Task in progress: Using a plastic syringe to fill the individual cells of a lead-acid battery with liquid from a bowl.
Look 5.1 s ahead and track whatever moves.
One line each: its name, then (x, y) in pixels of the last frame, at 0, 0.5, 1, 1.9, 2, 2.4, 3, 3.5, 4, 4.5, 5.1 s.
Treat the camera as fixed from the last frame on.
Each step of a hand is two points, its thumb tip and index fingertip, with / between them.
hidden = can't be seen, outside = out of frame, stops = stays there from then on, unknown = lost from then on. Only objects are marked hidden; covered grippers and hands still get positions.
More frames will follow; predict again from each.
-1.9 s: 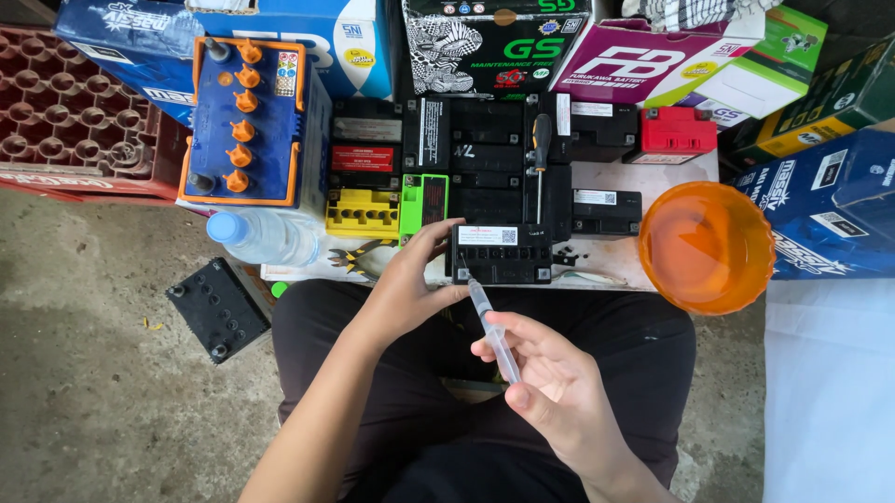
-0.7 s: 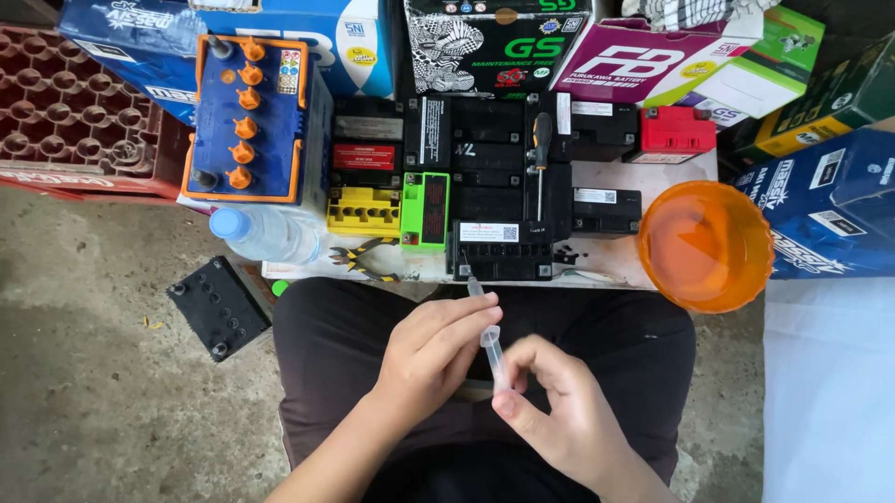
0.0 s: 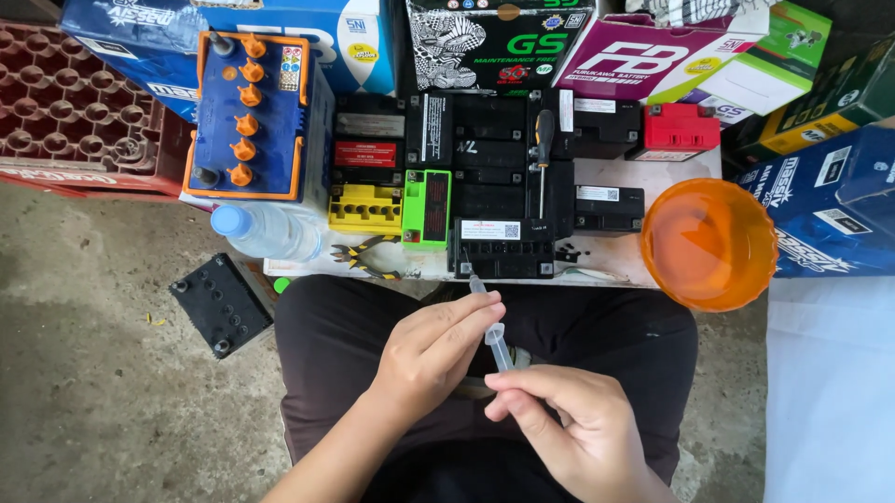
clear plastic syringe: (492, 328) (495, 329) (496, 331) (574, 366) (602, 359) (667, 312) (656, 280) (644, 275) (649, 274) stops
left hand: (486, 326)/(496, 306) (486, 325)/(497, 306) (487, 325)/(497, 308) (560, 368)/(590, 350) (585, 359)/(621, 344) (647, 326)/(692, 306) (631, 318)/(676, 264) (590, 324)/(617, 275) (585, 335)/(611, 297) (576, 359)/(602, 333) (563, 365)/(584, 346)
right hand: (508, 403)/(494, 383) (511, 400)/(499, 387) (511, 406)/(503, 393) (563, 465)/(609, 368) (588, 444)/(641, 351) (636, 368)/(676, 308) (608, 309)/(646, 273) (606, 298)/(640, 268) (618, 291)/(643, 265) (604, 301)/(639, 264) (610, 289)/(645, 263)

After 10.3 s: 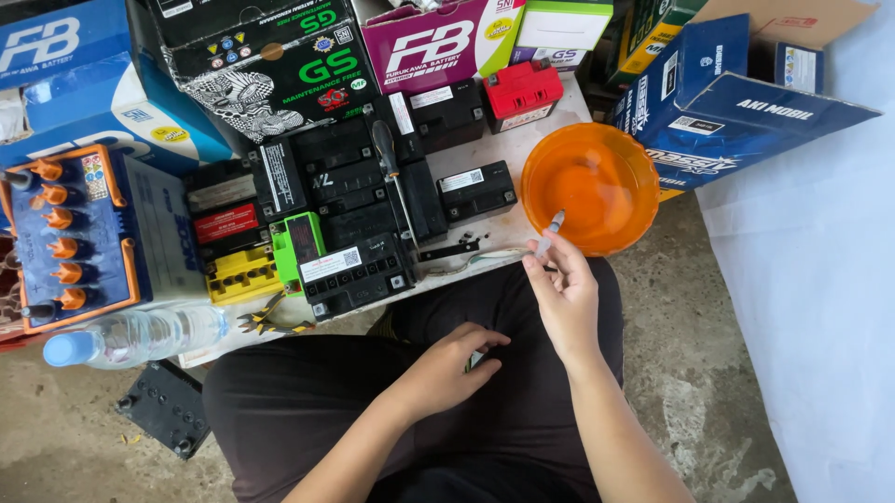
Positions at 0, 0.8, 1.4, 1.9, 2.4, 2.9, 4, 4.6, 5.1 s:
clear plastic syringe: (548, 236) (536, 222) (517, 218) (555, 233) (557, 237) (550, 235) (549, 222) (504, 210) (496, 204)
left hand: (492, 368)/(505, 345) (479, 354)/(493, 328) (479, 351)/(488, 327) (495, 343)/(503, 320) (494, 351)/(502, 326) (491, 350)/(498, 327) (488, 351)/(492, 327) (476, 356)/(483, 331) (470, 359)/(477, 333)
right hand: (528, 265)/(541, 236) (507, 263)/(528, 226) (496, 258)/(503, 222) (528, 257)/(543, 234) (535, 254)/(544, 236) (535, 253)/(539, 237) (529, 246)/(538, 224) (492, 238)/(491, 213) (501, 231)/(495, 198)

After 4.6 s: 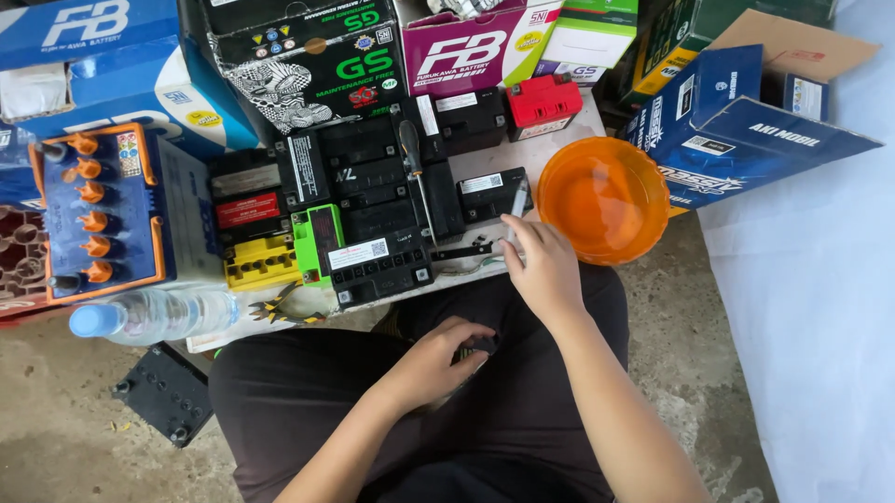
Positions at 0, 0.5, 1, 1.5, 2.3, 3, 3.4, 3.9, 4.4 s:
left hand: (483, 356)/(489, 332) (477, 359)/(483, 334) (468, 350)/(474, 324) (443, 342)/(449, 317) (423, 353)/(426, 328) (377, 343)/(377, 316) (376, 346)/(375, 323) (372, 343)/(375, 317) (367, 340)/(368, 317)
right hand: (502, 242)/(503, 218) (510, 236)/(506, 203) (516, 234)/(508, 199) (515, 246)/(519, 189) (501, 225)/(518, 190) (506, 266)/(504, 251) (507, 261)/(504, 248) (509, 252)/(506, 242) (490, 266)/(489, 254)

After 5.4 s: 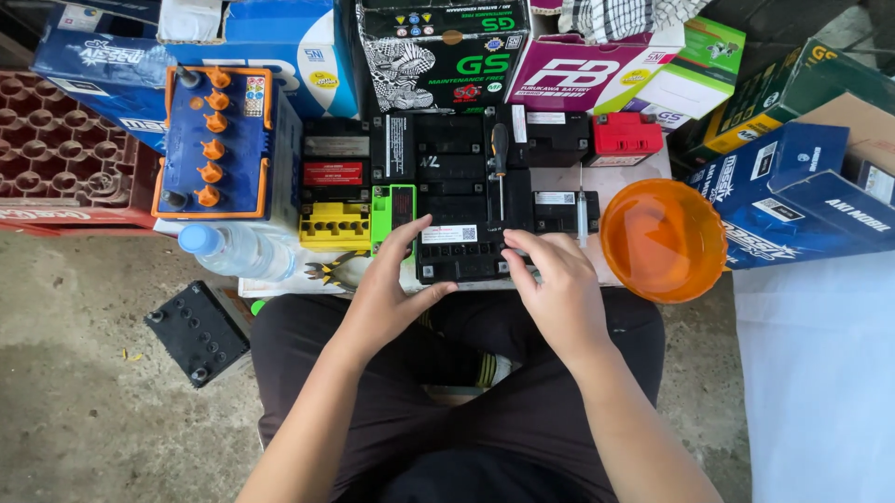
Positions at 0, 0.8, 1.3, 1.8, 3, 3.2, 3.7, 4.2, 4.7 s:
right hand: (508, 254)/(508, 235) (510, 257)/(502, 242) (513, 257)/(501, 245) (517, 261)/(501, 245) (550, 265)/(553, 257) stops

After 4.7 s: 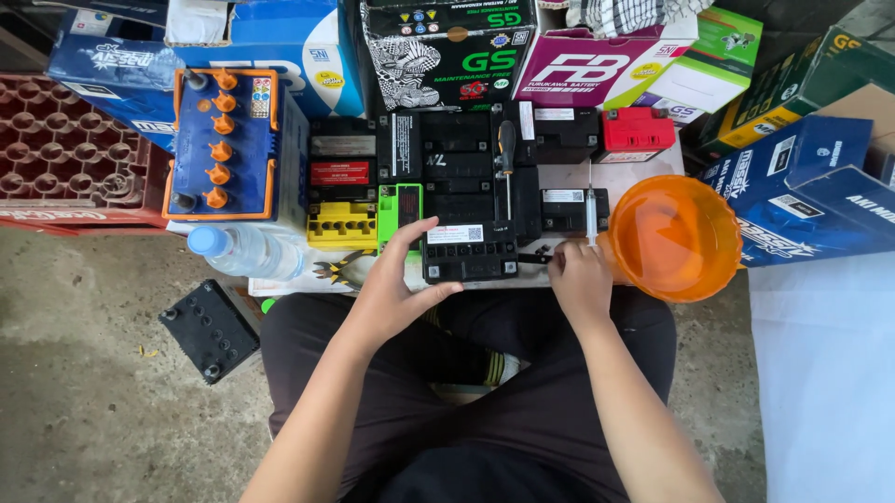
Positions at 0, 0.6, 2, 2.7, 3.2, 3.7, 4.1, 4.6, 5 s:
small black rubber cell cap: hidden (552, 267) (490, 251) stops
right hand: (555, 262)/(559, 254) (555, 269)/(555, 263) (501, 259)/(484, 243) (509, 264)/(483, 250) (510, 263)/(484, 252) (598, 264)/(602, 247) (539, 264)/(543, 258) stops

